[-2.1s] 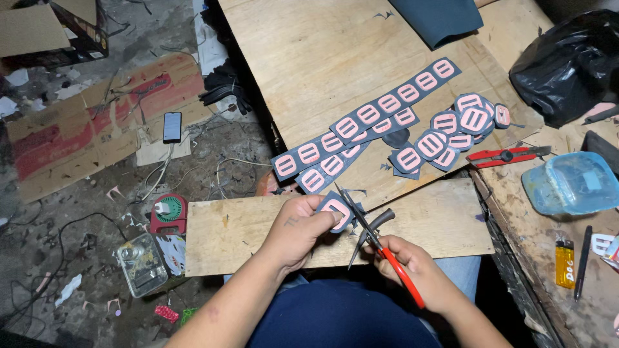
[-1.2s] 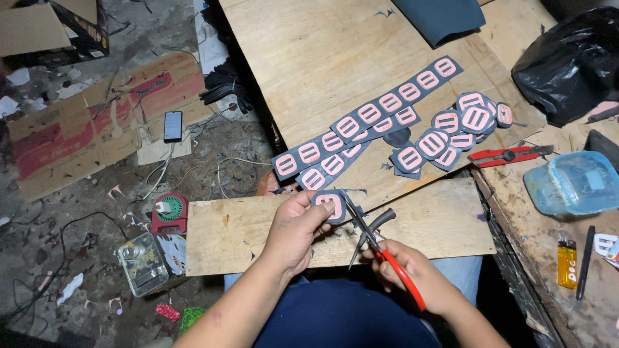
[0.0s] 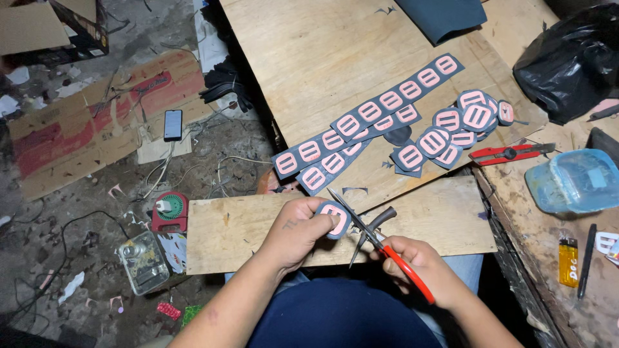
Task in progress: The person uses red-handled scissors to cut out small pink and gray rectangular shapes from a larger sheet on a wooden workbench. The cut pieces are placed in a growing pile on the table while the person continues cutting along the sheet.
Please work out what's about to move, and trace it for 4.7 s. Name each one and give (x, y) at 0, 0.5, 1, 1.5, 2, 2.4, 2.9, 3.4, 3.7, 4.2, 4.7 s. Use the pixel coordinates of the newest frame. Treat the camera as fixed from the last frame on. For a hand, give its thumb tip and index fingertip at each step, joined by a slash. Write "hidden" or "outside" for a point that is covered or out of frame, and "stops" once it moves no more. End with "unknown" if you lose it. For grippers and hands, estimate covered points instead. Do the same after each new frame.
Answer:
red-handled scissors: (379, 245) (417, 202) (410, 219) (414, 220) (436, 218) (406, 199) (370, 236) (376, 237) (376, 240) (374, 241) (381, 245)
pink and gray cut piece: (333, 219) (384, 222) (434, 156) stops
pink and gray cut piece: (410, 157) (410, 157) (410, 157) (410, 157) (392, 169) (367, 220) (338, 204) (334, 202) (334, 206) (341, 217) (338, 219)
left hand: (335, 220)/(345, 218) (374, 240)/(375, 224) (400, 202)/(406, 199) (382, 169)/(378, 164) (379, 167)/(381, 163) (351, 215)/(355, 204) (343, 205)/(344, 194) (338, 203)/(331, 187) (337, 207)/(337, 194) (342, 217)/(352, 212) (340, 218)/(349, 217)
right hand: (384, 262)/(375, 261) (398, 225)/(401, 209) (419, 231)/(397, 234) (423, 236)/(397, 236) (427, 230)/(415, 224) (382, 224)/(386, 208) (365, 248)/(353, 239) (374, 250)/(364, 247) (371, 253)/(364, 251) (371, 254)/(359, 245) (382, 265)/(374, 259)

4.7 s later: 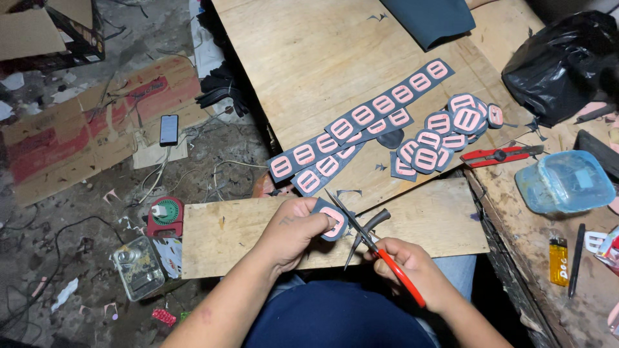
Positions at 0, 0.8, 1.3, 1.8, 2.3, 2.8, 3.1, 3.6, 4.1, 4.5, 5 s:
red-handled scissors: (374, 247) (369, 245) (374, 249) (378, 250) (375, 250) (380, 249) (397, 210) (437, 189) (424, 202) (437, 177) (403, 211)
pink and gray cut piece: (331, 221) (337, 222) (331, 224) (328, 217) (334, 227) (332, 230) (369, 230) (429, 145) stops
pink and gray cut piece: (403, 168) (403, 168) (403, 168) (403, 168) (403, 168) (403, 168) (403, 168) (403, 168) (398, 174) (397, 182) (359, 224)
left hand: (333, 220)/(342, 220) (343, 223)/(350, 220) (336, 223)/(343, 223) (328, 215)/(334, 214) (339, 226)/(344, 224) (337, 229)/(344, 224) (366, 230)/(368, 229) (400, 175)/(404, 151) (390, 178)/(386, 157) (387, 172)/(381, 175) (369, 229)/(372, 227)
right hand: (376, 267)/(368, 262) (365, 261)/(355, 247) (375, 267)/(367, 260) (380, 269)/(378, 267) (376, 265)/(368, 261) (383, 268)/(378, 268) (379, 236)/(381, 222) (420, 207)/(423, 203) (407, 220)/(414, 213) (414, 190)/(425, 186) (383, 235)/(387, 217)

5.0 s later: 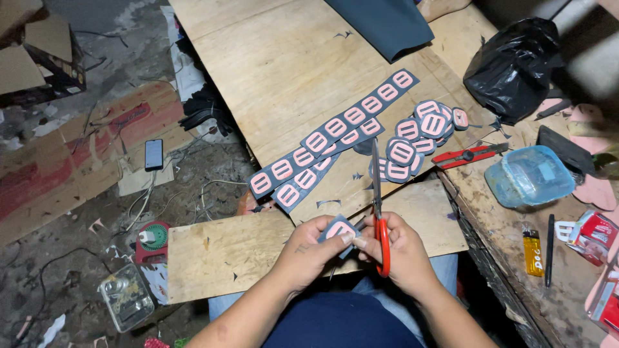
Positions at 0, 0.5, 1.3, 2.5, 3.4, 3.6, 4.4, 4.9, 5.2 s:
red-handled scissors: (379, 217) (343, 249) (356, 251) (363, 249) (353, 255) (356, 256) (352, 252) (353, 252) (358, 255)
pink and gray cut piece: (339, 233) (311, 219) (305, 216) (314, 231) (315, 236) (313, 238) (319, 230) (321, 237) (316, 235)
left hand: (346, 238)/(350, 236) (314, 218)/(321, 221) (310, 215)/(306, 207) (320, 231)/(317, 221) (318, 229)/(324, 227) (315, 233)/(321, 233) (320, 228)/(326, 225) (323, 236)/(330, 231) (317, 233)/(326, 228)
right hand: (361, 242)/(365, 224) (338, 263)/(330, 254) (354, 264)/(348, 264) (362, 263)/(356, 263) (353, 268)/(343, 267) (359, 276)/(353, 273) (352, 267)/(343, 264) (352, 269)/(342, 262) (359, 270)/(351, 270)

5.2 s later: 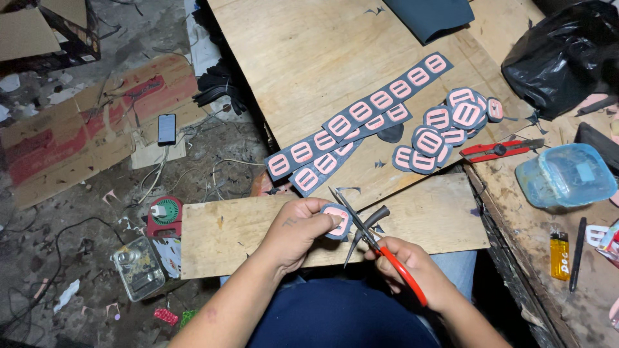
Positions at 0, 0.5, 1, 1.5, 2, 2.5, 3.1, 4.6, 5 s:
red-handled scissors: (376, 246) (385, 234) (466, 149) (379, 226) (370, 243) (350, 244) (353, 248) (374, 252) (371, 258)
pink and gray cut piece: (335, 221) (349, 241) (422, 150) stops
gray strip with pink buckle shapes: (389, 95) (389, 95) (389, 95) (393, 93) (367, 146) (357, 174) (367, 168) (366, 169) (349, 178)
pink and gray cut piece: hidden hidden hidden hidden hidden hidden (298, 207) (308, 165) (308, 165)
left hand: (337, 220)/(346, 216) (351, 241)/(352, 231) (307, 182)/(305, 175) (348, 136)/(346, 109) (319, 180)/(318, 164) (310, 214)/(309, 201) (301, 204)/(296, 192) (312, 206)/(312, 211) (298, 207)/(294, 203)
right hand: (377, 261)/(368, 260) (376, 255)/(373, 245) (446, 161)/(446, 162) (387, 234)/(364, 234) (375, 259)/(362, 257) (349, 258)/(356, 266) (352, 261)/(358, 270) (380, 272)/(374, 270) (378, 268)/(373, 277)

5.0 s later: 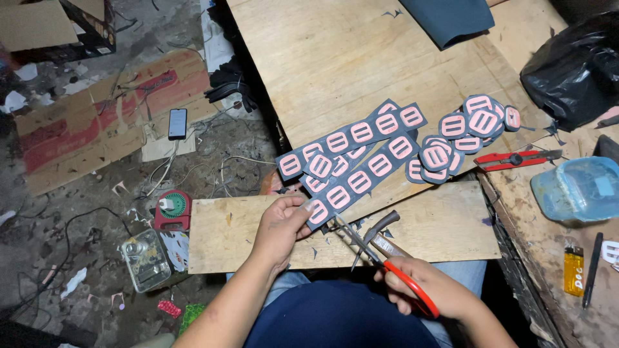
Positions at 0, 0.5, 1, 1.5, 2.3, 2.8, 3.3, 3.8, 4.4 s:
red-handled scissors: (379, 263) (366, 255) (366, 255) (364, 258) (395, 281) (382, 262) (379, 262) (379, 267) (376, 273)
gray strip with pink buckle shapes: (361, 181) (362, 190) (360, 193) (369, 189) (351, 191) (358, 197) (358, 200) (356, 204) (351, 201)
left hand: (308, 208)/(304, 203) (319, 222)/(313, 216) (317, 227)/(313, 219) (319, 167)/(305, 154) (329, 210)/(340, 191) (332, 228)/(346, 199) (331, 231)/(345, 202) (328, 233)/(344, 205) (319, 160)/(313, 144)
right hand: (386, 273)/(380, 282) (366, 267)/(374, 281) (368, 269)/(376, 281) (366, 274)/(377, 284) (404, 310)/(400, 300) (386, 286)/(380, 277) (381, 284)/(378, 276) (381, 286)/(379, 285) (381, 293)/(381, 290)

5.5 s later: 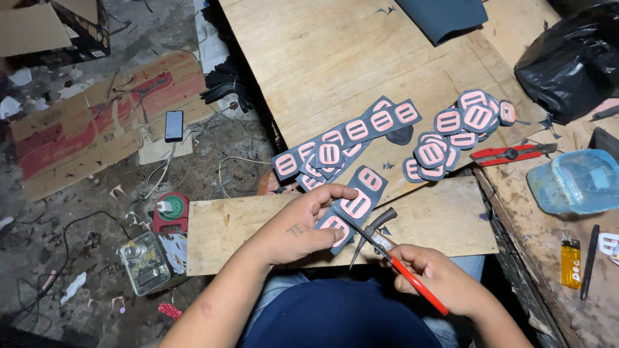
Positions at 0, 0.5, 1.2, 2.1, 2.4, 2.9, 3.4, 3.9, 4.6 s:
red-handled scissors: (389, 256) (387, 257) (397, 249) (390, 257) (390, 254) (390, 255) (369, 226) (350, 233) (376, 272)
gray strip with pink buckle shapes: (354, 204) (354, 206) (327, 113) (349, 216) (349, 214) (348, 214) (330, 182) (321, 192) (343, 197)
left hand: (341, 237)/(355, 198) (339, 239)/(354, 198) (344, 170)/(331, 124) (335, 233)/(353, 195) (338, 230)/(353, 193) (338, 229)/(353, 192) (322, 193)/(313, 157) (307, 192)/(311, 189) (317, 182)/(319, 177)
right hand: (396, 283)/(384, 269) (393, 283)/(381, 268) (398, 269)/(391, 264) (395, 283)/(387, 269) (391, 281)/(386, 266) (390, 276)/(386, 270) (371, 236)/(369, 248) (356, 238)/(348, 255) (385, 297)/(395, 289)

